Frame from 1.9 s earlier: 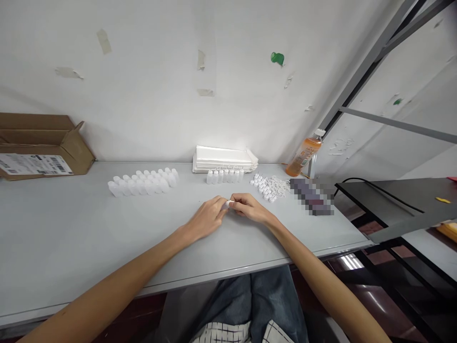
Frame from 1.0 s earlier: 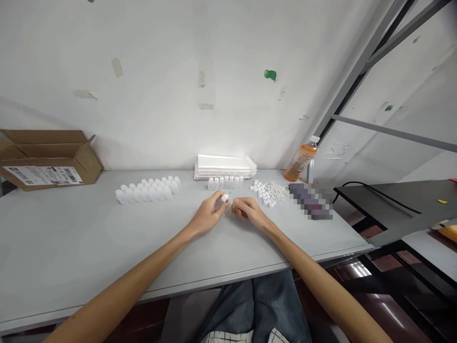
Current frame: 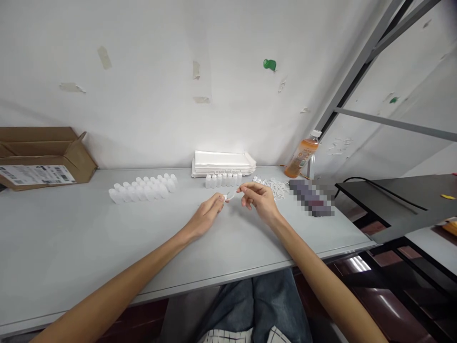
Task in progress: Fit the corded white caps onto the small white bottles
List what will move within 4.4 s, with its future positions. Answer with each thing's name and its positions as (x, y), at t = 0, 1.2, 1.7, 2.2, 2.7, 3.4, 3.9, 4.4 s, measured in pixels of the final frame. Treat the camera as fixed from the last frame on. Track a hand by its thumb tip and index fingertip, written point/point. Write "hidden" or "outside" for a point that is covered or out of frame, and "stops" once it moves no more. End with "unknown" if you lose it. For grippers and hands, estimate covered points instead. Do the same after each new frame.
left hand: (224, 197)/(226, 206) (224, 202)/(224, 205) (227, 207)/(227, 207) stops
right hand: (242, 188)/(239, 191) (231, 199)/(230, 196) (228, 204)/(227, 205) (227, 206)/(226, 206) (227, 206)/(228, 208) (231, 199)/(232, 202) (230, 201)/(230, 204) (229, 202)/(228, 206)

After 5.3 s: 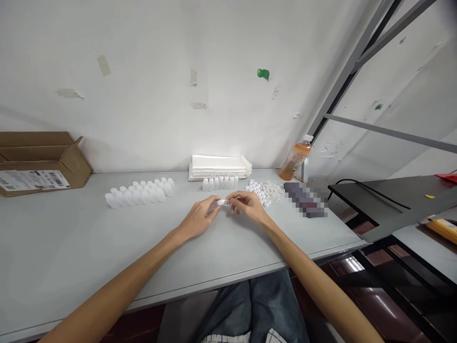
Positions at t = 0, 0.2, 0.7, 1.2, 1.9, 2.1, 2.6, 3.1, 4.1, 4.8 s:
small white bottle with cap: (218, 203) (214, 200) (189, 186) (195, 186) (198, 185) stops
small white bottle: hidden hidden hidden hidden hidden hidden hidden (161, 194) (181, 194) (196, 199)
left hand: (221, 207)/(224, 202) (217, 200)/(218, 197) (197, 186)/(193, 183) (200, 188)/(197, 185) (205, 190)/(200, 183) (207, 190)/(202, 182) (205, 191)/(201, 181) (174, 185)/(176, 177) (179, 195)/(179, 195) (200, 209)/(199, 209)
right hand: (229, 200)/(226, 201) (232, 199)/(229, 199) (236, 201)/(231, 204) (236, 202)/(232, 205) (233, 204)/(232, 207) (234, 204)/(232, 207) (234, 204)/(232, 208) (235, 204)/(233, 209) (234, 204)/(234, 210) (258, 185)/(254, 186)

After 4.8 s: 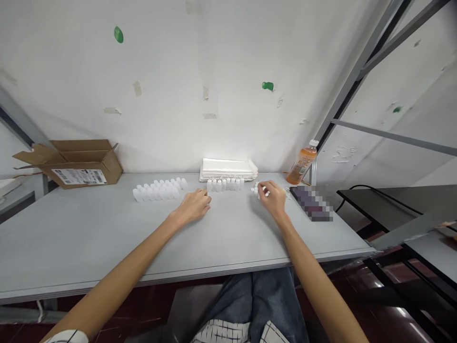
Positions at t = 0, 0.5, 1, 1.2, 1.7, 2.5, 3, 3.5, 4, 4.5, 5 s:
small white bottle: (205, 196) (212, 200) (216, 204) (221, 207) (215, 196) (217, 200) (219, 203) (220, 204) (217, 200) (219, 201) (220, 203)
white corded insert: hidden (276, 189) (278, 189) (277, 183) (229, 190) (225, 195) (224, 200) stops
left hand: (208, 205)/(207, 206) (218, 201)/(218, 203) (213, 205)/(219, 204) (220, 208)/(224, 205) (217, 197)/(219, 196) (221, 202)/(224, 193) (222, 203)/(225, 191) (221, 206)/(228, 191) (221, 202)/(223, 189) (220, 203)/(224, 198) (220, 204)/(224, 201)
right hand: (262, 186)/(258, 187) (278, 189)/(277, 189) (280, 189)/(277, 190) (279, 183)/(276, 184) (235, 189)/(230, 190) (228, 198)/(223, 198) (226, 202)/(221, 200) (223, 203)/(222, 202) (225, 200)/(224, 198) (224, 200)/(221, 199) (223, 202)/(222, 202)

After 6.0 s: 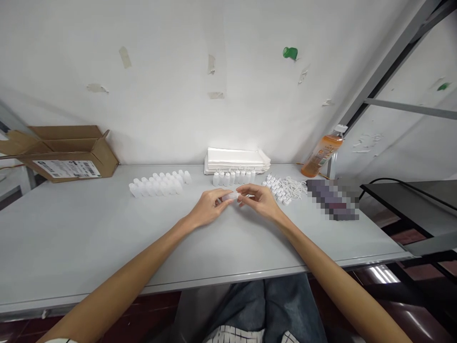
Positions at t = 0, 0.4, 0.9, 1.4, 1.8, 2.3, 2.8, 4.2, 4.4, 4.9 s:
small white cap: hidden hidden hidden hidden hidden hidden hidden (255, 194) (250, 193) (239, 196)
left hand: (233, 198)/(235, 192) (232, 199)/(237, 193) (230, 198)/(239, 194) (226, 199)/(241, 197) (231, 202)/(236, 197) (232, 190)/(236, 196) (228, 186)/(231, 191) (232, 193)/(226, 200) (233, 194)/(227, 202) (234, 199)/(231, 207)
right hand: (239, 196)/(237, 193) (238, 197)/(238, 196) (241, 197)/(239, 195) (240, 199)/(241, 197) (235, 199)/(236, 198) (240, 193)/(236, 195) (234, 199)/(233, 206) (258, 191)/(257, 195) (252, 195)/(252, 197) (239, 199)/(239, 195)

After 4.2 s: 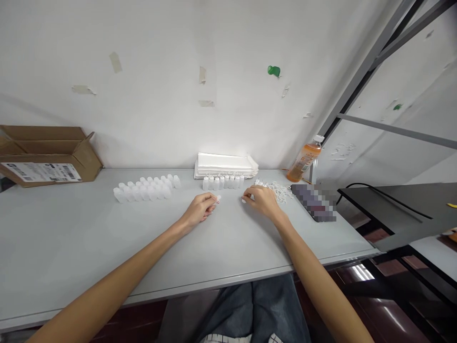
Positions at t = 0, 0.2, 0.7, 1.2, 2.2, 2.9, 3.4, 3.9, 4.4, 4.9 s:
small white bottle: (214, 200) (215, 201) (219, 204) (219, 205) (219, 205) (220, 206) (219, 205) (220, 208) stops
small white cap: (243, 198) (239, 198) (227, 200) (224, 203) (224, 204) (227, 203) stops
left hand: (221, 197)/(215, 205) (221, 198)/(215, 206) (222, 204)/(220, 211) (222, 203)/(220, 212) (222, 208)/(222, 209) (224, 207)/(227, 208) (225, 203)/(229, 206) (225, 208)/(228, 206) (225, 208)/(228, 203) (227, 210)/(228, 209)
right hand: (246, 196)/(245, 199) (240, 200)/(240, 201) (227, 203)/(227, 200) (226, 204)/(224, 204) (226, 204)/(224, 207) (227, 200)/(233, 211) (229, 199)/(230, 205) (229, 197)/(244, 207) (233, 192)/(238, 209) (230, 197)/(240, 210)

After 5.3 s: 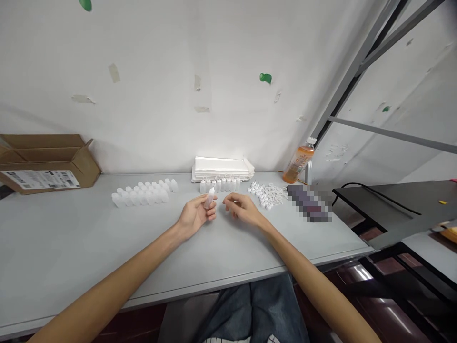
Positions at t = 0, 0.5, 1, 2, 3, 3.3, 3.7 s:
small white bottle: (209, 200) (206, 200) (211, 201) (209, 203) (213, 208) stops
white corded insert: hidden (216, 206) (218, 203) (223, 198) (224, 203) (224, 204) (223, 207)
small white cap: (212, 191) (203, 191) (207, 192) (213, 198) (219, 205) (219, 205) (217, 208)
left hand: (211, 196)/(215, 199) (212, 190)/(212, 199) (216, 191)/(216, 199) (221, 196)/(218, 206) (226, 207)/(218, 217) (225, 207)/(219, 217) (223, 210)/(215, 219)
right hand: (226, 201)/(225, 206) (219, 209)/(217, 210) (218, 205)/(220, 208) (232, 192)/(227, 189) (228, 201)/(228, 203) (228, 201)/(227, 204) (225, 205)/(225, 208)

